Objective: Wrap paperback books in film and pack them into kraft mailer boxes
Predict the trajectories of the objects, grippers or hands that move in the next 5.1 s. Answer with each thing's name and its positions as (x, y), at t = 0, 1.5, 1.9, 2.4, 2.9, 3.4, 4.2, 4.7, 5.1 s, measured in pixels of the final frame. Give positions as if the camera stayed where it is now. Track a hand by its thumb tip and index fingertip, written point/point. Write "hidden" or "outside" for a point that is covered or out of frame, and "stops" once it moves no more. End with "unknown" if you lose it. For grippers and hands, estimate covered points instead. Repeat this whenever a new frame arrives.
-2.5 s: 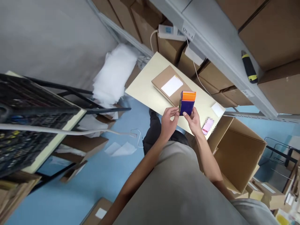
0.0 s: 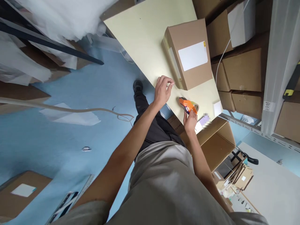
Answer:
kraft mailer box: (188, 55) (195, 65) (195, 65) (196, 65) (189, 70) (188, 71) (185, 71) (187, 70) (187, 69)
orange and blue tape dispenser: (188, 106) (167, 102) (182, 115) (191, 98) (167, 91) (177, 112) (173, 97) (167, 101) (184, 112)
left hand: (174, 83)/(172, 85) (180, 78)/(173, 67) (184, 79)/(175, 67) (184, 78)/(178, 67) (178, 66)/(179, 50) (184, 69)/(182, 55) (189, 75)/(190, 63) (190, 92)/(191, 73) (190, 92)/(192, 74)
right hand: (185, 111)/(187, 109) (169, 106)/(169, 105) (186, 122)/(186, 121) (198, 106)/(199, 104) (180, 101)/(175, 97) (185, 118)/(183, 117) (186, 107)/(182, 102) (173, 107)/(169, 106) (190, 119)/(190, 117)

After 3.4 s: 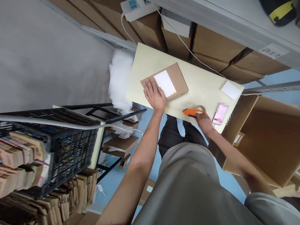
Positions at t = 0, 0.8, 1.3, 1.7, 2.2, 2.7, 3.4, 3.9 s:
kraft mailer box: (165, 84) (163, 86) (162, 85) (162, 85) (164, 86) (166, 86) (154, 93) (154, 93)
orange and blue tape dispenser: (194, 112) (183, 104) (179, 111) (201, 111) (198, 105) (197, 102) (208, 7) outside
left hand: (161, 86)/(155, 78) (170, 85)/(165, 76) (182, 95)/(172, 82) (182, 95)/(173, 81) (179, 102)/(176, 85) (180, 102)/(177, 86) (182, 59)/(190, 27) (157, 15)/outside
right hand: (197, 117)/(196, 116) (190, 107)/(186, 105) (178, 115)/(176, 115) (201, 116)/(202, 113) (200, 111)/(202, 106) (194, 107)/(199, 103) (206, 31)/(213, 32) outside

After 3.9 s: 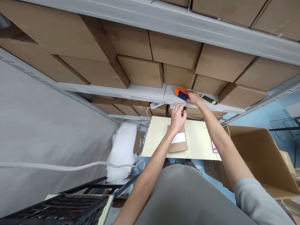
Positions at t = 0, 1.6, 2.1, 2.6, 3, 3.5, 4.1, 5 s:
kraft mailer box: (178, 139) (176, 136) (179, 138) (186, 135) (183, 139) (186, 135) stops
left hand: (184, 111)/(186, 104) (186, 147)/(184, 140) (184, 128)/(182, 125) (174, 125)/(174, 130) (174, 136)/(173, 138) (178, 142)/(174, 141) (175, 147)/(170, 136) (209, 132)/(208, 130)
right hand: (188, 99)/(186, 95) (185, 144)/(184, 144) (192, 149)/(187, 153) unknown

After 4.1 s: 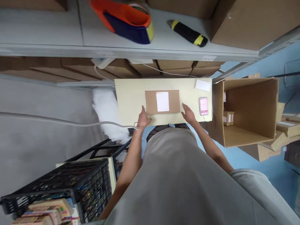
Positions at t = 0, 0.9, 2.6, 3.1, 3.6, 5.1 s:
white shipping label: (203, 85) (202, 86) (194, 81) (192, 83) (191, 84) (183, 97)
left hand: (154, 117)/(146, 104) (198, 93)/(196, 90) (187, 79)/(187, 83) (185, 79)/(185, 82) (184, 80)/(185, 83) (176, 91)/(172, 97)
right hand: (182, 111)/(182, 103) (207, 89)/(206, 88) (197, 86)/(197, 81) (196, 87)/(194, 80) (197, 87)/(195, 81) (196, 84)/(190, 91)

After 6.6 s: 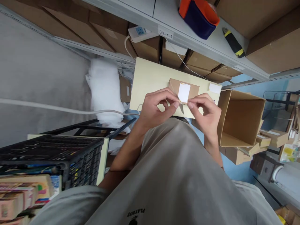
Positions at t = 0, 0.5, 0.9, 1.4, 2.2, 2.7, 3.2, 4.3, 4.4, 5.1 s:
white shipping label: (184, 104) (170, 97) (180, 91) (181, 92) (191, 90) (195, 95) (195, 102) (185, 102) (186, 98) (183, 93)
label backing paper: hidden (166, 100) (145, 86) hidden hidden hidden hidden hidden hidden hidden
left hand: (183, 104)/(176, 106) (166, 98)/(163, 100) (129, 86)/(128, 86) unknown
right hand: (185, 101)/(186, 101) (171, 93)/(173, 100) (195, 93)/(195, 100) (191, 94)/(191, 101) (198, 92)/(197, 99) (206, 99)/(203, 102) (202, 103)/(200, 104) (189, 101)/(190, 104) (189, 97)/(191, 100) (186, 93)/(188, 95)

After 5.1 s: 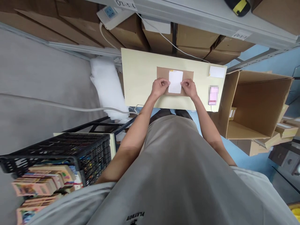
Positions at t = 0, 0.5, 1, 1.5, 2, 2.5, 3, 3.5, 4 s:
left hand: (170, 83)/(169, 84) (169, 84)/(169, 84) (168, 83)/(169, 84) (168, 83)/(169, 84) (173, 87)/(170, 84) (169, 78)/(167, 78) (173, 86)/(175, 75) (171, 91)/(172, 81) (174, 91)/(174, 79)
right hand: (179, 81)/(181, 84) (179, 82)/(182, 84) (179, 81)/(182, 85) (180, 81)/(181, 84) (178, 85)/(181, 84) (179, 75)/(181, 81) (176, 85)/(178, 75) (176, 85)/(178, 75) (175, 86)/(175, 77)

